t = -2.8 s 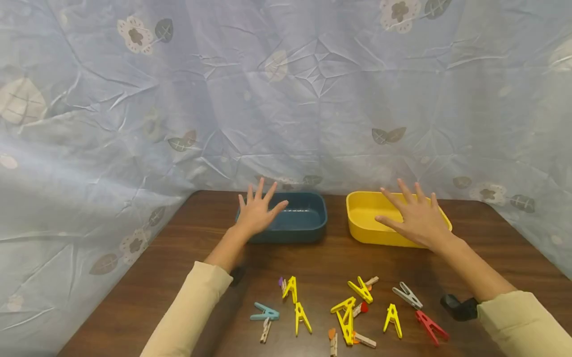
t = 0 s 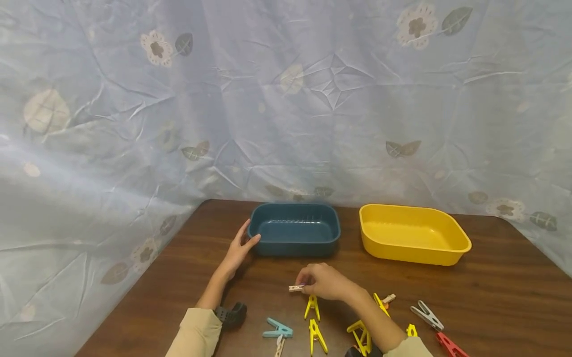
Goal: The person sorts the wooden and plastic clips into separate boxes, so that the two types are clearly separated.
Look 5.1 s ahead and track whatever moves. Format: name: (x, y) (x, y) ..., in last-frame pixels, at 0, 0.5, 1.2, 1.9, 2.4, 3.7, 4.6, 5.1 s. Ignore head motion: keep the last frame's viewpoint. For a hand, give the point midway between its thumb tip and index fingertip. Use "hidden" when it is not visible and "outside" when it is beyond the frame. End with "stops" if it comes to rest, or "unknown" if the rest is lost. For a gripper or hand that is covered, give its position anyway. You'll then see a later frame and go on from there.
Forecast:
wooden clip with purple decoration: (298, 288) (308, 270) (309, 251) (304, 232) (306, 228) (308, 231) hidden hidden
right hand: (298, 289) (308, 270) (309, 252) (305, 233) (306, 229) (307, 231) (308, 228) (318, 243)

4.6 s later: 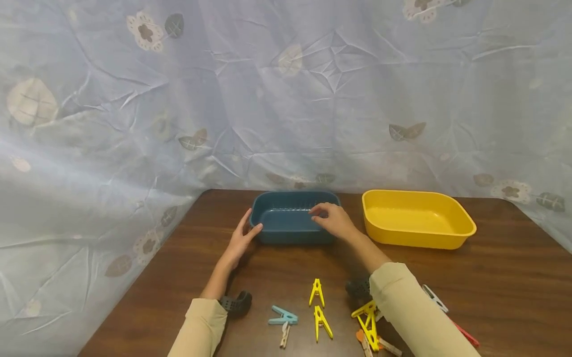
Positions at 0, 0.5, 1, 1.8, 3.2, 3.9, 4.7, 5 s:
wooden clip with white decoration: (285, 334) (285, 334) (285, 334) (285, 334) (286, 297) (301, 241) (313, 217) (312, 221)
right hand: (310, 216) (320, 231) (284, 308) (285, 331) (287, 296) (303, 241) (314, 217) (312, 222)

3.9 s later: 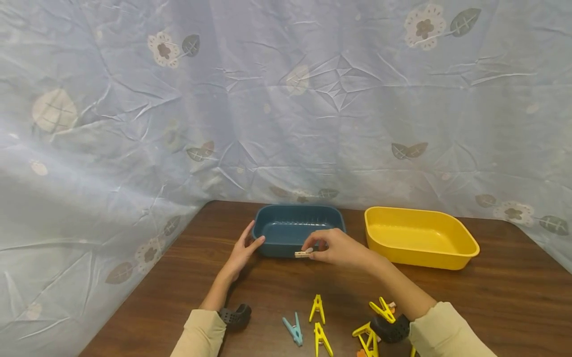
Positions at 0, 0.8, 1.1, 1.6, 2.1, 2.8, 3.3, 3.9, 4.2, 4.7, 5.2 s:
wooden clip with white decoration: (304, 254) (316, 232) (315, 236) (314, 236) (314, 236) (314, 236) hidden hidden hidden hidden hidden
right hand: (305, 254) (316, 232) (314, 236) (314, 237) (314, 237) (314, 236) (315, 234) (338, 253) (359, 288) (379, 323) (384, 330)

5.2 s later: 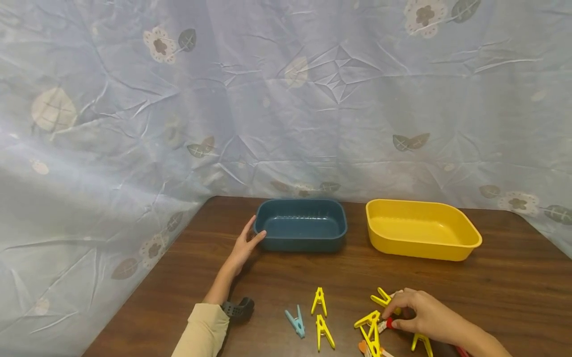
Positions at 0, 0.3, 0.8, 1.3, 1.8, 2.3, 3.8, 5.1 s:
wooden clip with red decoration: (385, 324) (385, 325) (386, 327) (388, 325) (388, 316) (382, 303) (349, 252) (322, 223)
right hand: (385, 320) (385, 322) (386, 323) (390, 321) (392, 312) (386, 300) (351, 252) (323, 224)

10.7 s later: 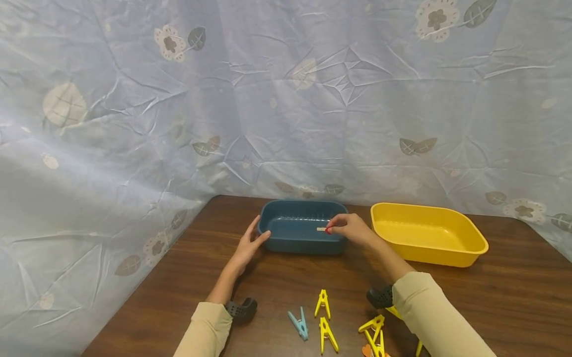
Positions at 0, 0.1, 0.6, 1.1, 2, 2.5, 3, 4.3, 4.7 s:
wooden clip with red decoration: (326, 229) (326, 229) (326, 230) (326, 229) (334, 238) stops
wooden clip with orange decoration: hidden hidden hidden hidden outside outside outside (397, 354) (397, 347)
right hand: (327, 230) (327, 230) (327, 230) (327, 230) (335, 234) (371, 313) (396, 346) (396, 350) (398, 345)

